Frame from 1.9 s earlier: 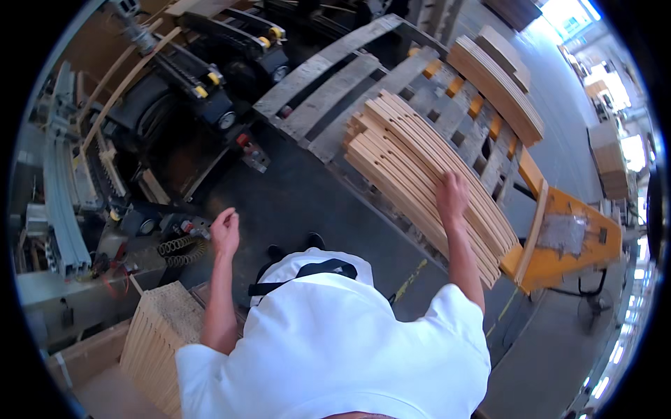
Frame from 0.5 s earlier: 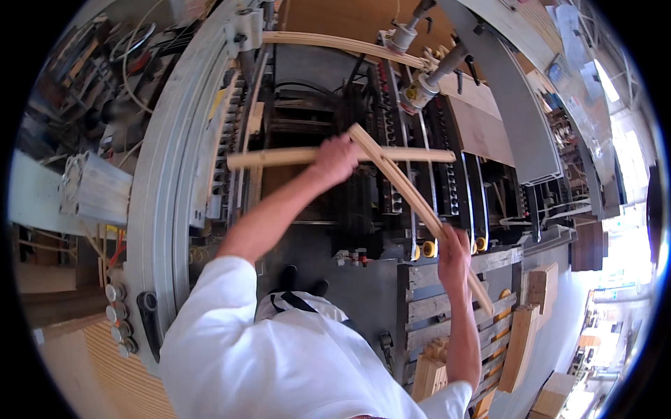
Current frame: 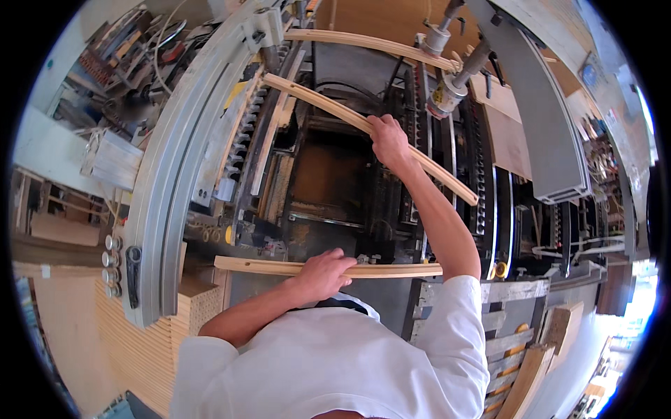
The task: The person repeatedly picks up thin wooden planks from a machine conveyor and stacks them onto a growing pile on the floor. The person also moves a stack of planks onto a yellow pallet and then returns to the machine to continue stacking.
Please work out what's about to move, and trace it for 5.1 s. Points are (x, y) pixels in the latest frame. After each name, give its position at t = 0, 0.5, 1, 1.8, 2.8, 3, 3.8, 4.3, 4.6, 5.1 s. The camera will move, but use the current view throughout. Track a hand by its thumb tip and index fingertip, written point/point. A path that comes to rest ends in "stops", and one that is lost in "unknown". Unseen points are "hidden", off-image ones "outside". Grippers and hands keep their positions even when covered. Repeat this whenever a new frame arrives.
curved wooden plank: (330, 270) (317, 281) (256, 311) (145, 379) hidden hidden hidden hidden hidden hidden
curved wooden plank: (375, 130) (373, 98) (368, 95) (350, 122) (350, 122) (350, 122) (350, 122) (375, 100) (371, 133) (328, 272)
curved wooden plank: hidden hidden hidden hidden hidden hidden outside (459, 375) (467, 307) (384, 133)
left hand: (349, 281)/(353, 264) (302, 300)/(297, 281) (260, 324)/(253, 310) (173, 390)/(170, 383) (135, 344)/(130, 342) (184, 322)/(181, 314) (337, 257)/(339, 251) (365, 109)/(367, 87) (371, 138)/(372, 128) (358, 275)/(359, 261)
right hand: (375, 135)/(371, 119) (375, 102)/(377, 95) (371, 98)/(373, 90) (252, 201)/(253, 190) (318, 340)/(321, 329) (384, 370)/(391, 364) outside (446, 397)/(458, 391) (466, 321)/(474, 308) (390, 133)/(381, 120)

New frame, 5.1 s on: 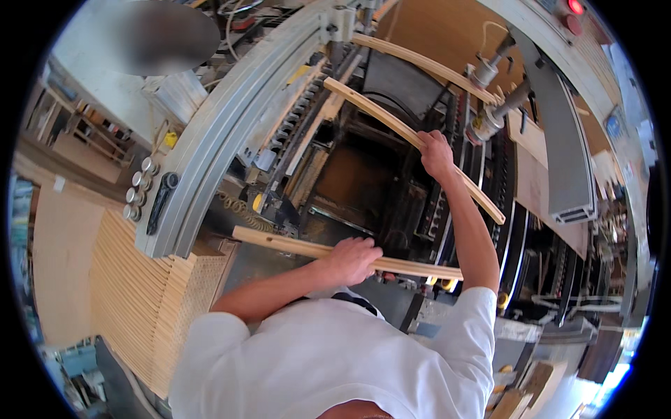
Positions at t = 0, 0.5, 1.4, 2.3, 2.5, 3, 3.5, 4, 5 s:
curved wooden plank: (346, 257) (310, 281) (213, 314) (134, 314) (133, 317) hidden hidden hidden hidden
curved wooden plank: (421, 145) (414, 109) (407, 109) (399, 131) (399, 131) (399, 131) (399, 131) (399, 131) (363, 264)
curved wooden plank: hidden hidden hidden hidden hidden hidden outside outside (438, 160)
left hand: (370, 271)/(374, 258) (297, 298)/(293, 281) (217, 341)/(210, 333) (125, 302)/(127, 303) (121, 307)/(120, 305) (226, 295)/(227, 285) (321, 315)/(325, 309) (379, 205)/(382, 194) (367, 274)/(372, 262)
right hand: (425, 147)/(420, 133) (413, 110)/(414, 106) (388, 104)/(396, 93) (296, 292)/(300, 282) (294, 305)/(298, 297) (382, 389)/(392, 385) outside outside (444, 168)/(441, 154)

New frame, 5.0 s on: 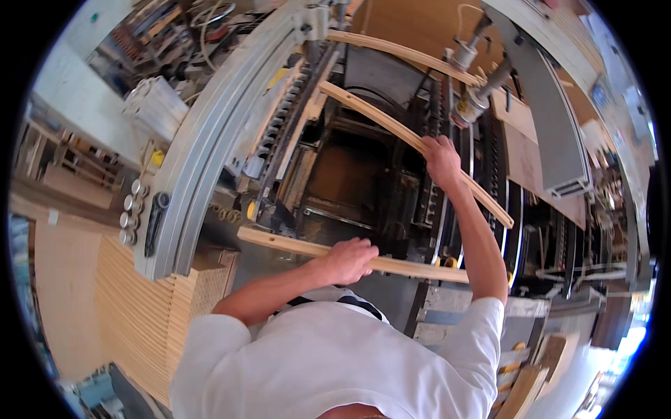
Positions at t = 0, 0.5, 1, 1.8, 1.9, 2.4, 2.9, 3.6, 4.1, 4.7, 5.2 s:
curved wooden plank: (362, 261) (333, 288) (273, 296) (154, 360) (148, 374) (139, 347) hidden hidden hidden hidden hidden
curved wooden plank: (425, 147) (402, 102) (395, 98) (397, 103) (397, 103) (397, 103) (397, 103) (397, 103) (397, 103) (394, 99) (351, 231)
curved wooden plank: hidden hidden hidden hidden hidden hidden hidden outside outside (466, 310) (429, 158)
left hand: (368, 269)/(371, 256) (310, 302)/(307, 287) (271, 308)/(265, 298) (174, 370)/(172, 365) (159, 371)/(157, 367) (136, 338)/(138, 339) (130, 315)/(126, 310) (311, 300)/(312, 292) (355, 237)/(353, 225) (390, 111)/(391, 87) (376, 241)/(375, 228)
right hand: (431, 154)/(426, 140) (404, 103)/(402, 99) (392, 98)/(390, 95) (301, 165)/(301, 152) (282, 200)/(281, 189) (292, 281)/(294, 274) (350, 338)/(354, 329) outside outside (468, 343)/(474, 332) (433, 163)/(428, 152)

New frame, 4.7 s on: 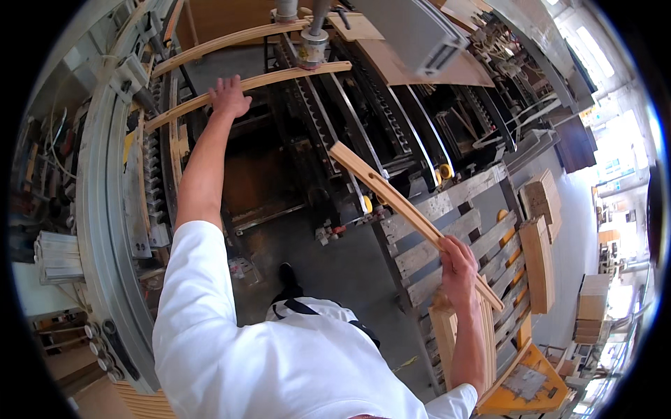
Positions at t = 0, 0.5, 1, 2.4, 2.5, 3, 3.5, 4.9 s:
curved wooden plank: (243, 85) (270, 227) (268, 279) outside outside outside hidden hidden
curved wooden plank: (425, 225) (302, 117) (247, 85) (247, 90) stops
left hand: (247, 98)/(236, 77) (301, 220)/(292, 209) (271, 308)/(257, 295) outside outside outside outside (512, 377)/(507, 370)
right hand: (447, 252)/(445, 240) (307, 118)/(296, 112) (249, 84)/(245, 84) (196, 260)/(188, 255) (209, 295)/(200, 292) (282, 312)/(277, 306) (310, 366)/(304, 359) (486, 396)/(486, 392)

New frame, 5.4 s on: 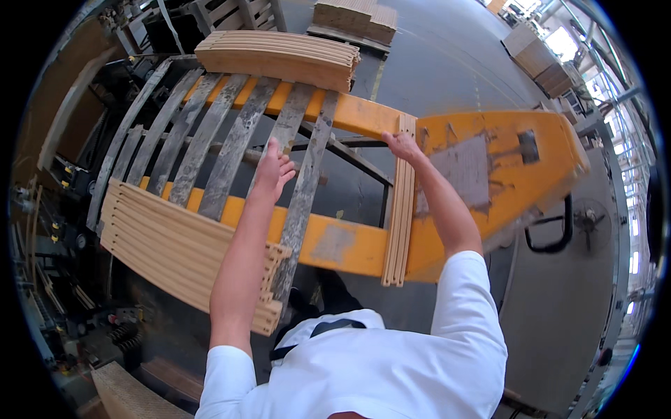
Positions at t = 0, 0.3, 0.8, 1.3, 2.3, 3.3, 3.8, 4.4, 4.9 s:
bundle of curved wooden planks: (279, 57) (279, 57) (288, 63) (288, 73) (290, 99) (290, 97) (300, 99) (315, 119) (302, 113)
left hand: (272, 137)/(281, 154) (294, 116)/(298, 137) (317, 79)/(315, 98) (301, 87)/(310, 93) (289, 125)/(305, 121) (287, 121)/(300, 121) (312, 128)/(313, 131) (313, 161)/(330, 163) (309, 150)/(327, 145)
right hand: (382, 131)/(391, 143) (370, 71)/(372, 84) (364, 53)/(349, 61) (354, 72)/(343, 78) (338, 102)/(327, 107) (330, 104)/(326, 111) (346, 105)/(340, 109) (351, 112)/(346, 125) (341, 108)/(339, 117)

